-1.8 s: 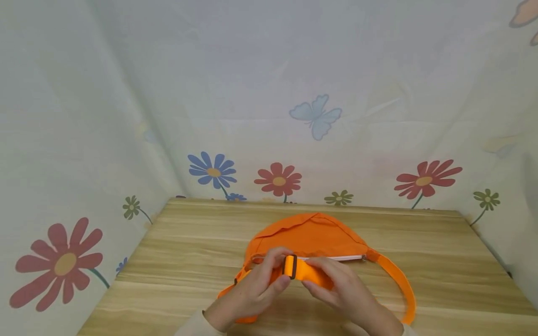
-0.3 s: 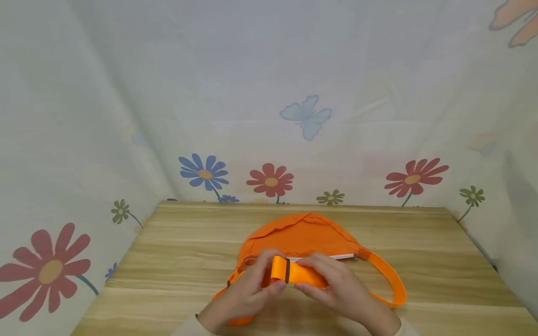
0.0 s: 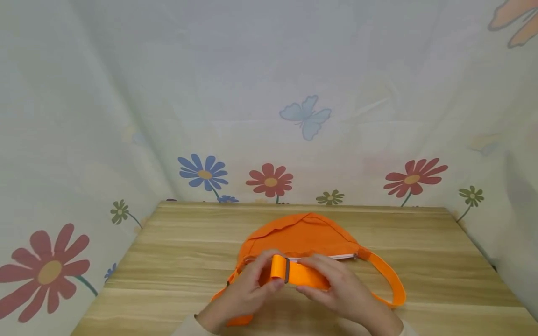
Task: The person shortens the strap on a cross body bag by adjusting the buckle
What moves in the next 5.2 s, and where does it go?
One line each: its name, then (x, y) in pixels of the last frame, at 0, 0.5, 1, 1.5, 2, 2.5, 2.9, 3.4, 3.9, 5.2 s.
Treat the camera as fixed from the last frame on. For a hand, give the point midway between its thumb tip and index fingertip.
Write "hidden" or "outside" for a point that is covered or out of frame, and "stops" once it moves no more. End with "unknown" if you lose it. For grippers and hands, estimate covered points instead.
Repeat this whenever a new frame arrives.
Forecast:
left hand: (280, 266) (275, 262) (280, 269) (287, 271) (277, 267) (276, 265) (284, 274) (289, 281) (280, 275) (257, 274)

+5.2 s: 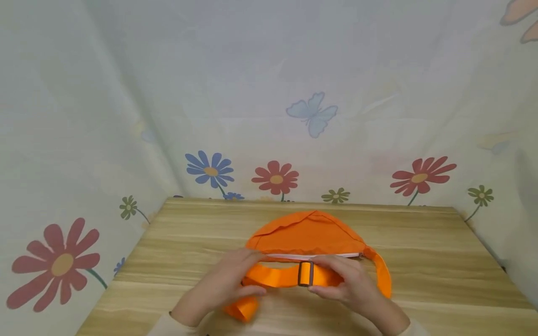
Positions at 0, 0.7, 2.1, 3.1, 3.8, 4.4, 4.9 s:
left hand: (262, 270) (291, 274) (292, 266) (290, 263) (299, 269) (291, 265) (295, 270)

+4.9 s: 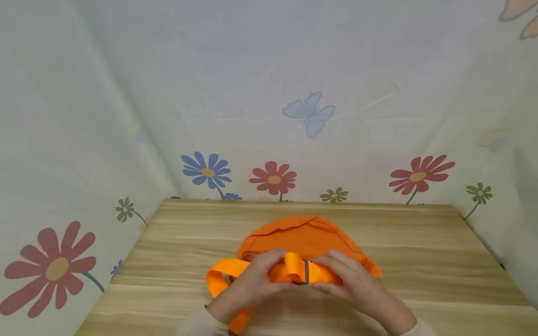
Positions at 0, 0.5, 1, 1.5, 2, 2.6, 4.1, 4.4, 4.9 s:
orange cross body bag: (302, 240) (301, 241) (300, 241) (300, 242) (300, 242) (298, 242) (293, 241) (291, 239) (288, 238)
left hand: (293, 272) (298, 275) (289, 270) (262, 267) (249, 270) (300, 271) (304, 258) (297, 251) (295, 248)
right hand: (303, 272) (302, 273) (305, 273) (307, 270) (306, 271) (305, 270) (309, 267) (324, 261) (320, 257)

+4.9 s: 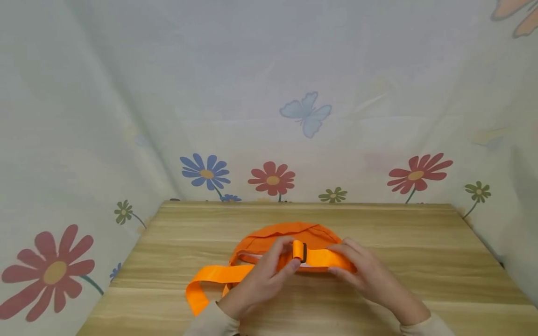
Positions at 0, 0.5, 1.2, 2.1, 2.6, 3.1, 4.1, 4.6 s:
left hand: (294, 249) (299, 249) (312, 260) (300, 256) (310, 261) (307, 262) (280, 261) (258, 265)

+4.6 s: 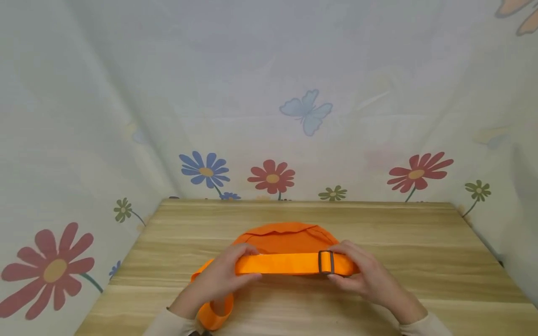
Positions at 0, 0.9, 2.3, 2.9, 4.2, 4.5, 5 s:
orange cross body bag: (284, 243) (283, 241) (292, 242) (294, 242) (293, 240) (294, 241) (300, 242)
left hand: (257, 264) (310, 266) (270, 260) (269, 258) (294, 264) (281, 261) (256, 256)
right hand: (320, 263) (314, 261) (329, 265) (329, 264) (322, 264) (327, 262) (339, 264)

